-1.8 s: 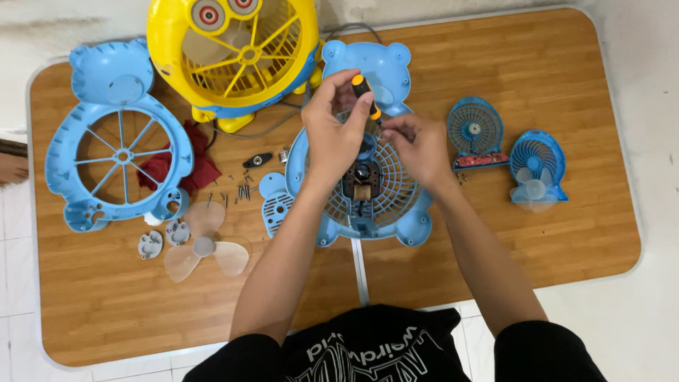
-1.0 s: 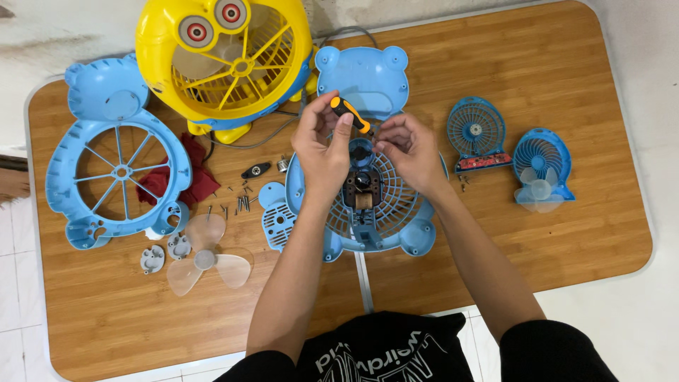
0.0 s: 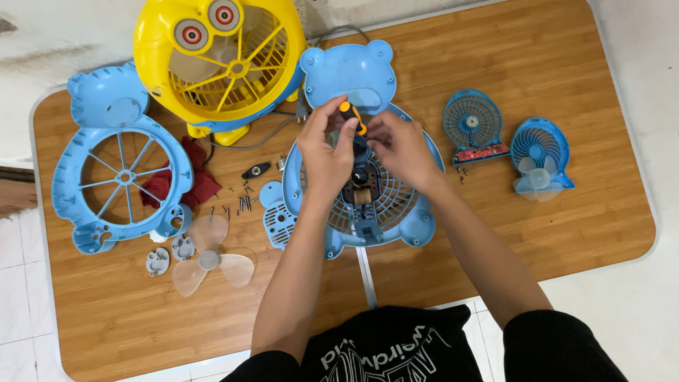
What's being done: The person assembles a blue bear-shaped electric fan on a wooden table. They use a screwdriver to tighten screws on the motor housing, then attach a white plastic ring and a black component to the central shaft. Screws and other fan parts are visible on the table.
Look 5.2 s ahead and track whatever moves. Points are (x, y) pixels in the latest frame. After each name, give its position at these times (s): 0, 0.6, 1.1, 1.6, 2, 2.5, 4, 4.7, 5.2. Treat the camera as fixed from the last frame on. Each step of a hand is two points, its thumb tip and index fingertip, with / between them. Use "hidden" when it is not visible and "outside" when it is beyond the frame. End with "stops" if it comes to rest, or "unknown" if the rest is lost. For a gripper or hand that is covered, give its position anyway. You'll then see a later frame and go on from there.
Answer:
black and orange screwdriver: (353, 119) (353, 124) (355, 127) (358, 128) (359, 128) (360, 128) (364, 130) (364, 131) (359, 133)
left hand: (355, 121)/(346, 99) (358, 126)/(349, 104) (359, 130)/(353, 108) (361, 130)/(356, 109) (362, 131)/(357, 110) (362, 131)/(358, 111) (364, 136)/(358, 121) (368, 136)/(358, 124) (361, 143)/(362, 123)
right hand: (371, 142)/(370, 128) (366, 144)/(365, 127) (376, 127)/(374, 120) (376, 129)/(372, 123) (374, 130)/(373, 123) (380, 123)/(376, 110) (360, 135)/(363, 119) (361, 135)/(375, 126) (364, 134)/(361, 124)

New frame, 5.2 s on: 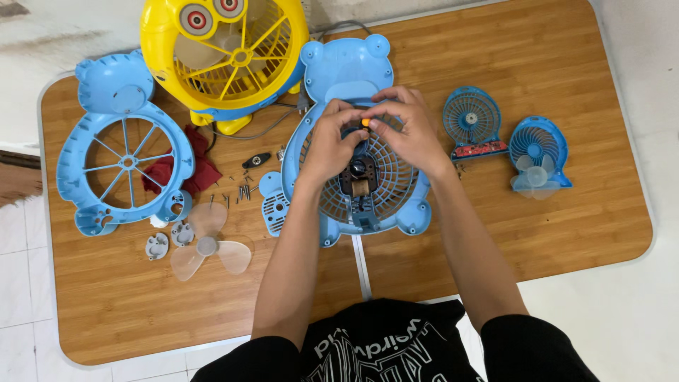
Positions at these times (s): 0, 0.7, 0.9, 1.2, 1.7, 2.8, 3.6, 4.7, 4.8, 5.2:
right hand: (370, 126)/(367, 115) (370, 125)/(364, 114) (371, 126)/(366, 116) (367, 131)/(378, 116) (374, 125)/(370, 113) (370, 127)/(380, 116) (371, 124)/(379, 114) (370, 121)/(374, 110) (370, 121)/(376, 111) (365, 125)/(382, 115)

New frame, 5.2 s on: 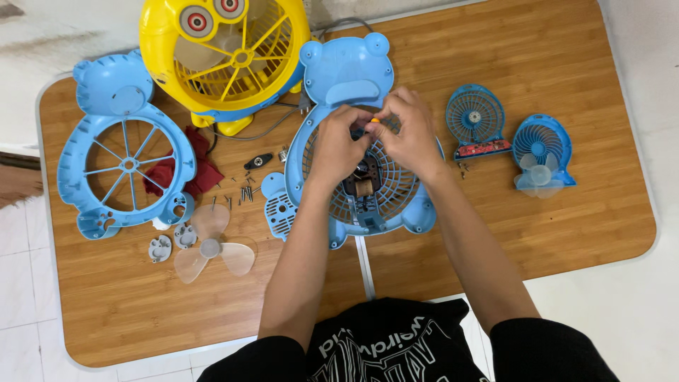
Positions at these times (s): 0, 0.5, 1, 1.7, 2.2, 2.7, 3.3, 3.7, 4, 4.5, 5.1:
black and orange screwdriver: (373, 123) (339, 127) (226, 186) (239, 208) (244, 209) (247, 214) (251, 220) stops
metal rotor with white plastic ring: hidden (272, 159) (272, 159) (272, 159) (272, 159) (272, 159) (246, 163) (225, 166) (286, 160) (346, 149) (343, 158)
left hand: (373, 135)/(370, 118) (345, 132)/(336, 115) (233, 175)/(220, 164) (249, 207)/(234, 194) (252, 209)/(239, 194) (277, 180)/(267, 165) (274, 167)/(272, 151) (227, 173)/(216, 156) (279, 158)/(271, 143) (341, 150)/(340, 145) (339, 158)/(339, 153)
right hand: (366, 129)/(383, 119) (354, 134)/(361, 127) (254, 195)/(256, 186) (269, 189)/(268, 187) (263, 181)/(263, 180) (269, 164)/(266, 157) (271, 165)/(268, 158) (271, 180)/(258, 158) (282, 180)/(273, 149) (347, 162)/(342, 136) (362, 167)/(357, 165)

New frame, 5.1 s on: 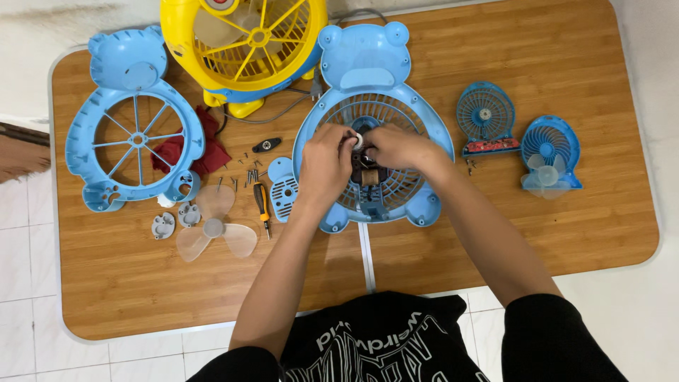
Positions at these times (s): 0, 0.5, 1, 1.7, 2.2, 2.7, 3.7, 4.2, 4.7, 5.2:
metal rotor with white plastic ring: (355, 140) (356, 141) (355, 141) (354, 143) (355, 151) (352, 147) (363, 157) (372, 162) stops
left hand: (352, 140)/(351, 136) (351, 139)/(350, 134) (350, 139)/(349, 135) (349, 142)/(348, 137) (351, 151)/(352, 146) (347, 146)/(348, 141) (359, 156)/(359, 152) (369, 167)/(371, 163) stops

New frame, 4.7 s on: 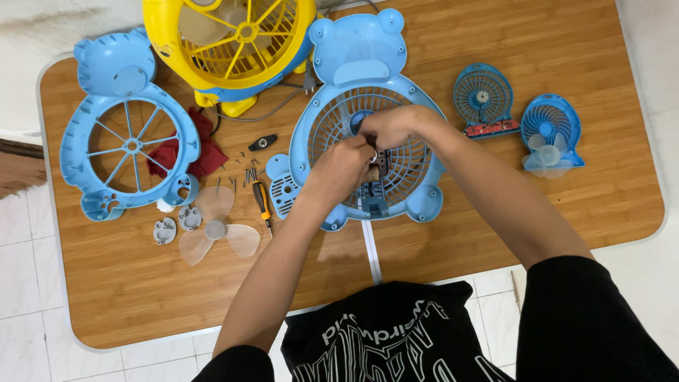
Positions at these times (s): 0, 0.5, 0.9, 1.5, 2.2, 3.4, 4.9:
black motor bracket: (263, 142) (263, 142) (263, 142) (263, 142) (263, 142) (257, 145) (351, 128)
left hand: (367, 160)/(369, 159) (365, 160)/(367, 155) (364, 163)/(363, 146) (357, 158)/(359, 146) (349, 152)/(358, 142) (246, 149)/(243, 126) (336, 142)/(332, 127)
right hand: (381, 149)/(365, 149) (379, 149)/(372, 149) (379, 164)/(373, 157) (376, 160)/(370, 150) (374, 150)/(364, 143) (267, 128)/(255, 121) (358, 142)/(352, 120)

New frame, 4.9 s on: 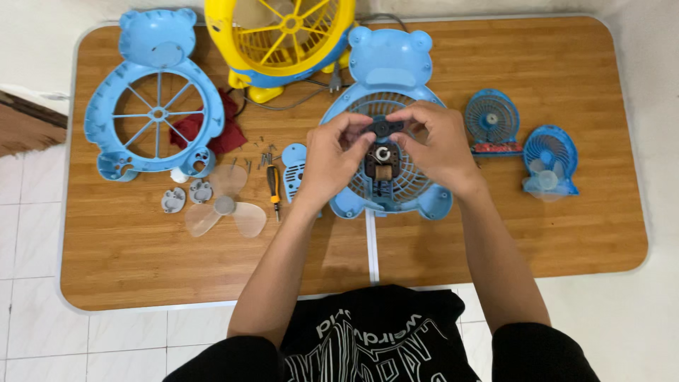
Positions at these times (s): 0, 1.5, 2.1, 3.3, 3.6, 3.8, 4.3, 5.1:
black motor bracket: (382, 127) (395, 152) (395, 153) (386, 153) stops
left hand: (371, 136)/(369, 122) (387, 159)/(390, 146) (385, 158)/(389, 146) (366, 157)/(375, 153) (367, 153)/(373, 151) (375, 152)/(377, 147) (373, 147)/(379, 144) (377, 150)/(381, 143)
right hand: (392, 138)/(389, 117) (408, 160)/(406, 147) (408, 159)/(405, 148) (395, 154)/(394, 150) (413, 155)/(403, 144) (409, 157)/(400, 146) stops

